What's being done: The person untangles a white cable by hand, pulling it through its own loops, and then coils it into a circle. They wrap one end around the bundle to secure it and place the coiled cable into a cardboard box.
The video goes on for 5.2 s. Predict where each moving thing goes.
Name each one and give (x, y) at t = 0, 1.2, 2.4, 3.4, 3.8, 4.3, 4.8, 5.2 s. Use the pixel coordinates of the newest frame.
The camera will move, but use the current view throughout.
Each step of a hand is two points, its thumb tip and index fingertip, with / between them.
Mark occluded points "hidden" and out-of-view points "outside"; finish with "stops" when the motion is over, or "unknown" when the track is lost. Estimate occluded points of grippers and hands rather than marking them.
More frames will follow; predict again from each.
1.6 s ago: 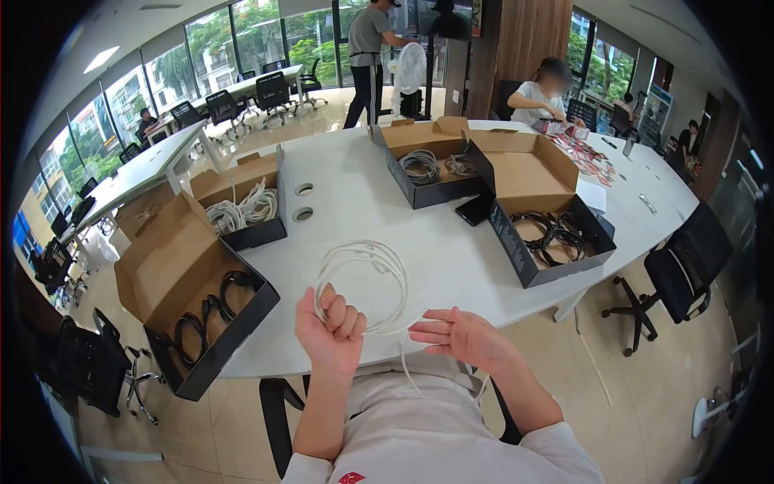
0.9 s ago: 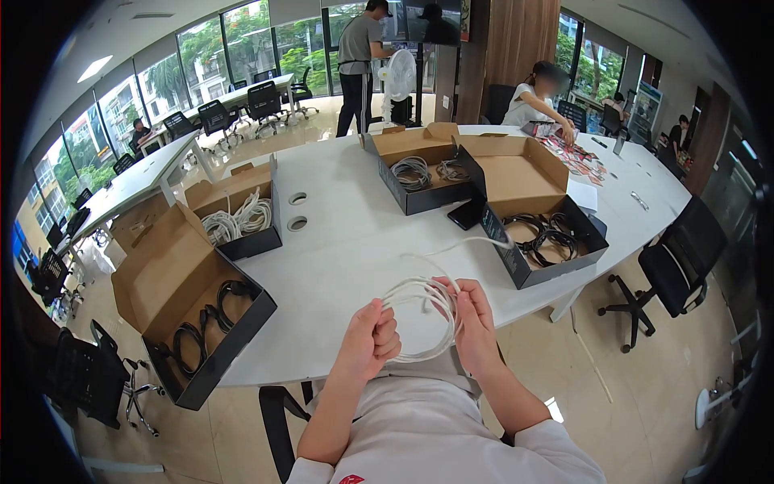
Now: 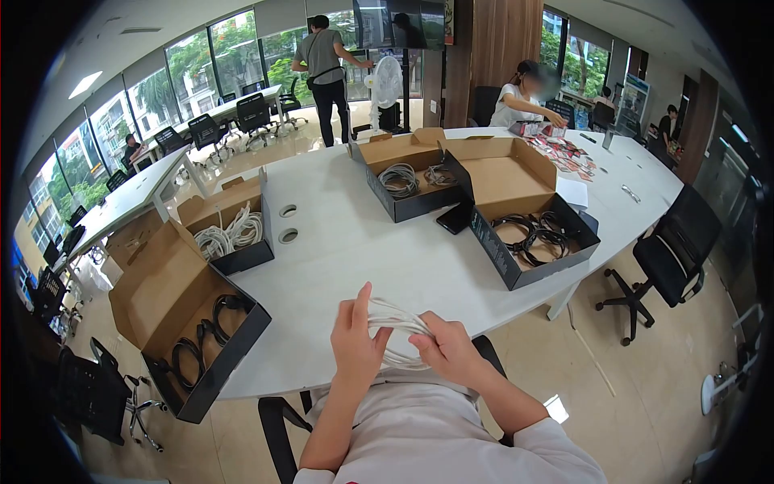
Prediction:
coiled white cable: (397, 329) (415, 342) (374, 312) (367, 308) (399, 315) (397, 313) (414, 325) (416, 332)
left hand: (388, 316)/(366, 292) (378, 318)/(390, 350) (323, 302)/(342, 326) (321, 311)/(343, 341) (361, 321)/(378, 353) (347, 313)/(366, 345) (370, 305)/(372, 340) (376, 306)/(378, 339)
right hand: (410, 341)/(418, 335) (416, 334)/(424, 315) (420, 320)/(421, 316) (416, 313)/(430, 319) (408, 311)/(412, 305) (434, 289)/(418, 289) (463, 273)/(464, 262) (440, 311)/(432, 300)

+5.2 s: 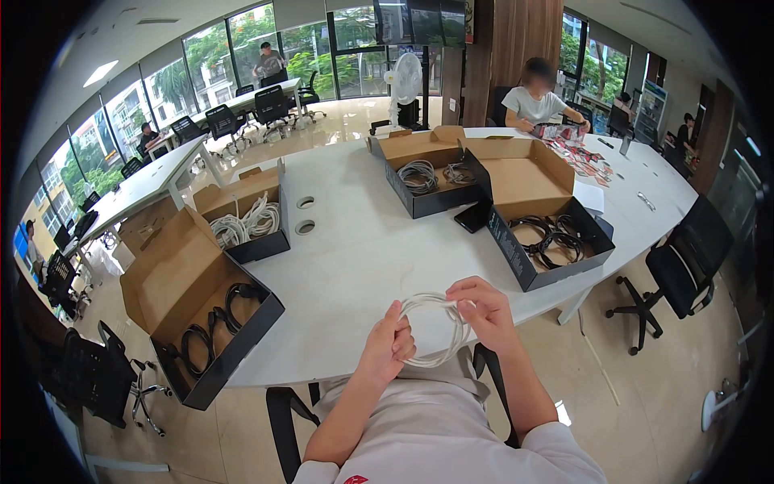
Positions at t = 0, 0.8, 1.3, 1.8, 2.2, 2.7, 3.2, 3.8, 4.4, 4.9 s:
coiled white cable: (432, 328) (449, 324) (433, 336) (416, 354) (410, 359) (402, 351) (400, 339) (428, 341) (375, 307) (343, 325)
left hand: (392, 300)/(393, 333) (444, 329)/(442, 357) (417, 318)/(417, 342) (409, 331)/(411, 358) (391, 327)/(400, 354) (383, 324)/(396, 332) (390, 326)/(392, 310) (423, 335)/(426, 321) (326, 300)/(340, 282) (294, 332)/(297, 315)
right hand: (457, 309)/(449, 297) (449, 299)/(451, 282) (454, 310)/(443, 299) (432, 338)/(442, 325) (413, 346)/(426, 323) (410, 327)/(419, 323) (408, 332)/(410, 317) (437, 353)/(434, 326) (403, 329)/(394, 315) (373, 330)/(370, 338)

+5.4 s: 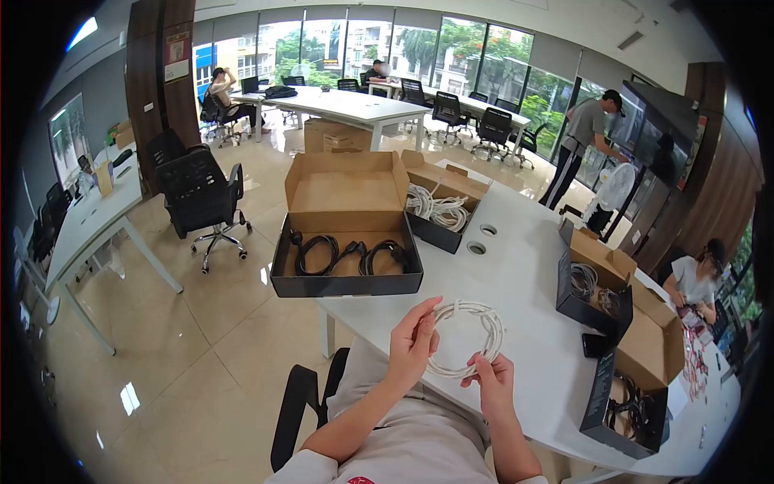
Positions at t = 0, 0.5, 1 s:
coiled white cable: (464, 339) (480, 330) (490, 238)
left hand: (433, 318)/(440, 301) (456, 311)/(459, 296) (444, 295)/(445, 280)
right hand: (478, 357)/(469, 361) (490, 348)/(482, 350) (495, 259)/(497, 254)

